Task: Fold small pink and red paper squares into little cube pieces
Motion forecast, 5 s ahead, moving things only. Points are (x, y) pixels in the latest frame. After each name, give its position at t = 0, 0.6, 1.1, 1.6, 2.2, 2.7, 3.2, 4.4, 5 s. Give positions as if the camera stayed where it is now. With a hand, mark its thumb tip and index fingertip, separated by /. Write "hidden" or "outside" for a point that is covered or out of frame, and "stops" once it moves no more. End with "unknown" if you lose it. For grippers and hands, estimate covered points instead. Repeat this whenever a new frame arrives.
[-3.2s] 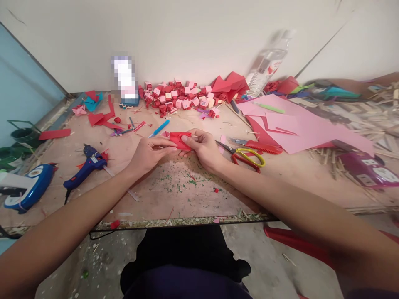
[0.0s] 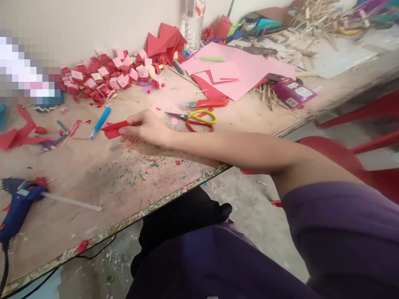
small folded red paper: (115, 130) (115, 130) (117, 129) (119, 117) (119, 121) (119, 124) (115, 124) (113, 123) (118, 124)
right hand: (107, 133)/(119, 134) (112, 134)/(119, 135) (111, 132)/(119, 133) (115, 120)/(121, 124) (114, 123)/(119, 126) (113, 126)/(124, 132) (115, 130)/(121, 129) (116, 129)/(125, 122) (115, 130)/(121, 131)

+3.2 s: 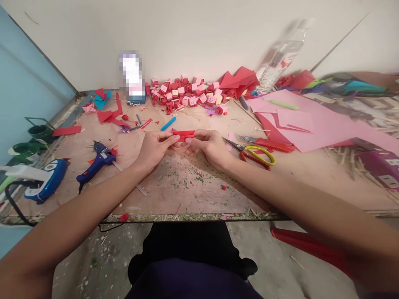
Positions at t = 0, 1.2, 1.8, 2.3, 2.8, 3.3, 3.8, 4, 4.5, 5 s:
left hand: (183, 135)/(179, 144) (182, 133)/(177, 142) (181, 136)/(179, 140) (181, 136)/(179, 142) (182, 137)/(178, 146) (187, 142)/(180, 151) (186, 144)/(181, 151) (189, 144)/(181, 150) (186, 144)/(179, 150) (186, 145)/(176, 152)
right hand: (183, 139)/(185, 139) (184, 139)/(189, 135) (183, 139)/(183, 141) (183, 139)/(183, 142) (183, 137)/(187, 144) (179, 144)/(179, 146) (178, 144)/(178, 146) (178, 143)/(179, 147) (180, 143)/(179, 147) (181, 142)/(181, 144)

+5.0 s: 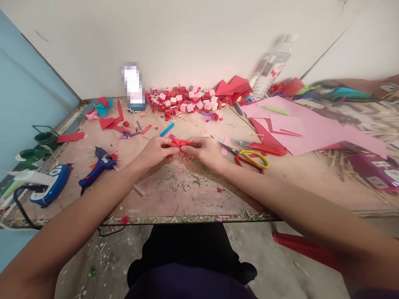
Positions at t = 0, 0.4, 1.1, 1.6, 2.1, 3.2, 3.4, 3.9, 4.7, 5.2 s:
small folded red paper: (179, 145) (177, 150) (185, 140) (183, 139) (183, 140) (186, 140) (186, 140) (184, 138) (182, 132) (185, 132)
left hand: (182, 149)/(173, 156) (175, 153)/(163, 153) (182, 145)/(179, 146) (179, 140)/(176, 140) (181, 141)/(178, 141) (175, 143)/(183, 144) (180, 146)/(182, 146) (184, 143)/(181, 145) (181, 136)/(177, 139) (181, 140)/(172, 130)
right hand: (178, 146)/(178, 148) (177, 152)/(176, 153) (182, 143)/(185, 143) (186, 141)/(189, 140) (183, 139)/(185, 143) (182, 138)/(183, 140) (181, 139)/(184, 142) (180, 141)/(184, 144) (184, 139)/(187, 140) (185, 142)/(189, 139)

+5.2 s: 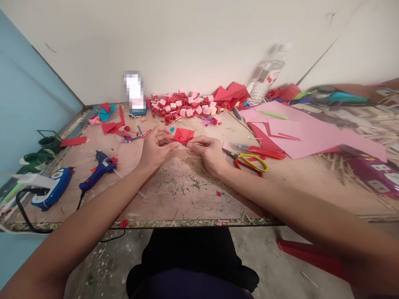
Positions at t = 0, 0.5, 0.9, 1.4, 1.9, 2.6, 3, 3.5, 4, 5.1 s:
left hand: (180, 144)/(171, 135) (181, 144)/(173, 132) (180, 140)/(176, 141) (180, 141)/(175, 134) (183, 143)/(180, 145) (184, 142)/(178, 150) (182, 144)/(175, 143) (184, 147)/(176, 144) (179, 144)/(175, 145) (185, 145)/(179, 154)
right hand: (184, 146)/(189, 143) (185, 144)/(188, 143) (185, 141)/(190, 142) (184, 141)/(191, 142) (181, 144)/(182, 142) (181, 142)/(186, 150) (184, 140)/(188, 148) (184, 140)/(189, 147) (182, 141)/(187, 149) (177, 150)/(178, 154)

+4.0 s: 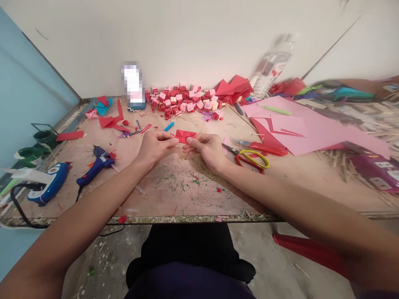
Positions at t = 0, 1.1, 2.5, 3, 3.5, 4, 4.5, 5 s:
small folded red paper: (186, 136) (186, 139) (186, 138) (184, 139) (182, 141) (184, 141) (183, 145) (182, 141)
left hand: (179, 140)/(175, 141) (186, 141)/(179, 150) (179, 144)/(179, 146) (179, 141)/(178, 147) (177, 138)/(173, 134) (175, 143)/(179, 136) (182, 142)/(179, 144) (180, 141)/(179, 137)
right hand: (183, 137)/(187, 145) (178, 146)/(178, 150) (181, 140)/(182, 148) (181, 138)/(180, 146) (180, 141)/(178, 144) (184, 135)/(187, 142) (181, 137)/(184, 146) (182, 140)/(184, 144)

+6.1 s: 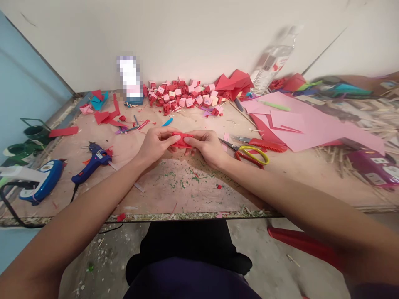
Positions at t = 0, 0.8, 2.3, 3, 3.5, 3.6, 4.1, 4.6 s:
left hand: (184, 137)/(182, 136) (182, 134)/(179, 130) (181, 137)/(181, 135) (183, 139)/(181, 130) (178, 139)/(179, 128) (177, 137)/(178, 127) (182, 139)/(181, 127) (182, 142)/(184, 130)

